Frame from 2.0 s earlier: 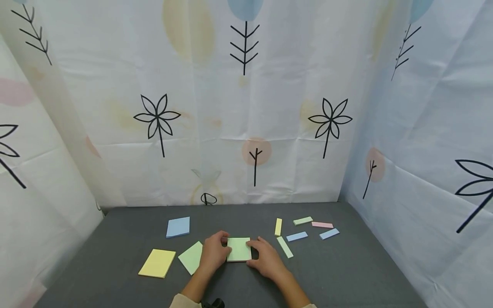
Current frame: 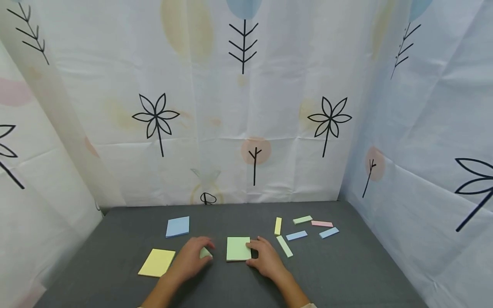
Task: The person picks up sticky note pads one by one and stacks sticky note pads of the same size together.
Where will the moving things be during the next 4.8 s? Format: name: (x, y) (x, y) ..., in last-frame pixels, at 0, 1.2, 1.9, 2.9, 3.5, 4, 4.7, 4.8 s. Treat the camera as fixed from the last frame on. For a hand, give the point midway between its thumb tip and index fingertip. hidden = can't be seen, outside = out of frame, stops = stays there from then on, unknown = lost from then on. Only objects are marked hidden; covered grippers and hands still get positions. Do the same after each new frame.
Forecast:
green square sticky note pad: (196, 256) (203, 244) (205, 239) (205, 239) (206, 240) (209, 241) (210, 238) (213, 238)
left hand: (211, 255) (205, 252) (206, 245) (201, 242) (199, 240) (196, 238) (198, 231) (200, 231)

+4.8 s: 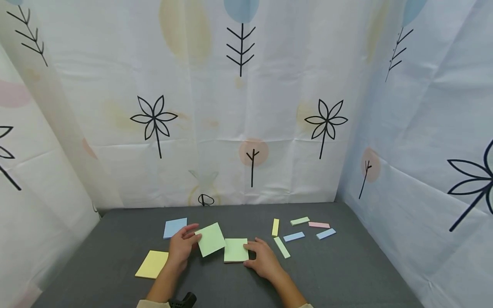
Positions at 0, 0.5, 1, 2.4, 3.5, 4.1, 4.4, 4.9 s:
green square sticky note pad: (210, 240) (222, 246) (224, 246) (236, 248) stops
left hand: (198, 232) (211, 236) (217, 240) (236, 247) (232, 251) (229, 253) (221, 249) (202, 241)

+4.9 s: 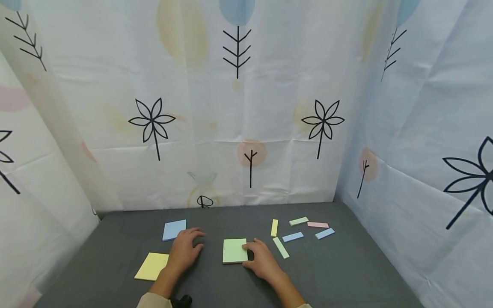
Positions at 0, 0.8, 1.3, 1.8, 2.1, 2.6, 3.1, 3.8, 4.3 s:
blue square sticky note pad: (174, 230) (175, 229) (178, 230) (189, 234) (189, 234) (190, 234) (192, 235) (195, 238) (200, 237)
left hand: (201, 242) (183, 239) (186, 242) (191, 246) (193, 247) (194, 243) (195, 242) (199, 245) (200, 246)

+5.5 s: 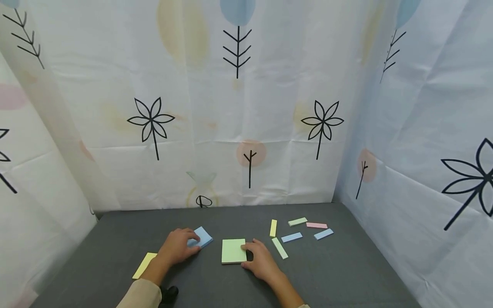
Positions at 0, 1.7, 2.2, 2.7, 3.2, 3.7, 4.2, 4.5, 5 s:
blue square sticky note pad: (199, 239) (199, 240) (207, 238) (219, 248) (225, 248) (230, 249) (231, 250) stops
left hand: (197, 246) (186, 241) (195, 236) (206, 244) (212, 241) (218, 244) (221, 247) (223, 248) (225, 249)

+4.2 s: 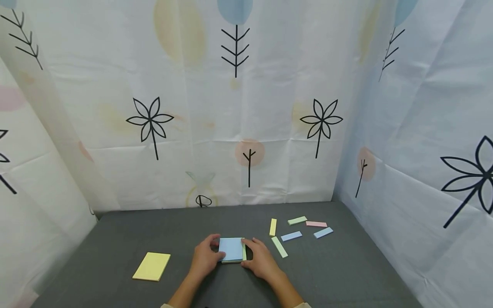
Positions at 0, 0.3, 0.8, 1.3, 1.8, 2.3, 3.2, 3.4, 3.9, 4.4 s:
left hand: (221, 246) (222, 248) (224, 249) (225, 250) (225, 250) (219, 253) (175, 266) (166, 269) (158, 270) (162, 265)

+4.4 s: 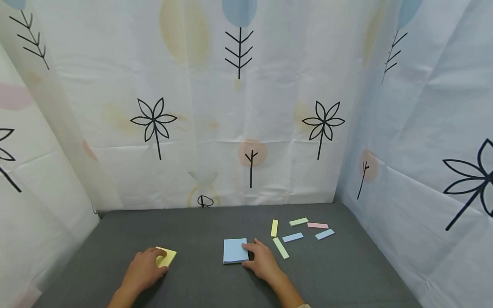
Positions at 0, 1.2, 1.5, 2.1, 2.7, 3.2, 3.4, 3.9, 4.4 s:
yellow square sticky note pad: (159, 259) (186, 242) (187, 241) (192, 242) (201, 240) stops
left hand: (164, 264) (189, 248) (189, 248) (190, 250) (197, 249) (201, 249) (201, 250) (200, 249) (196, 243)

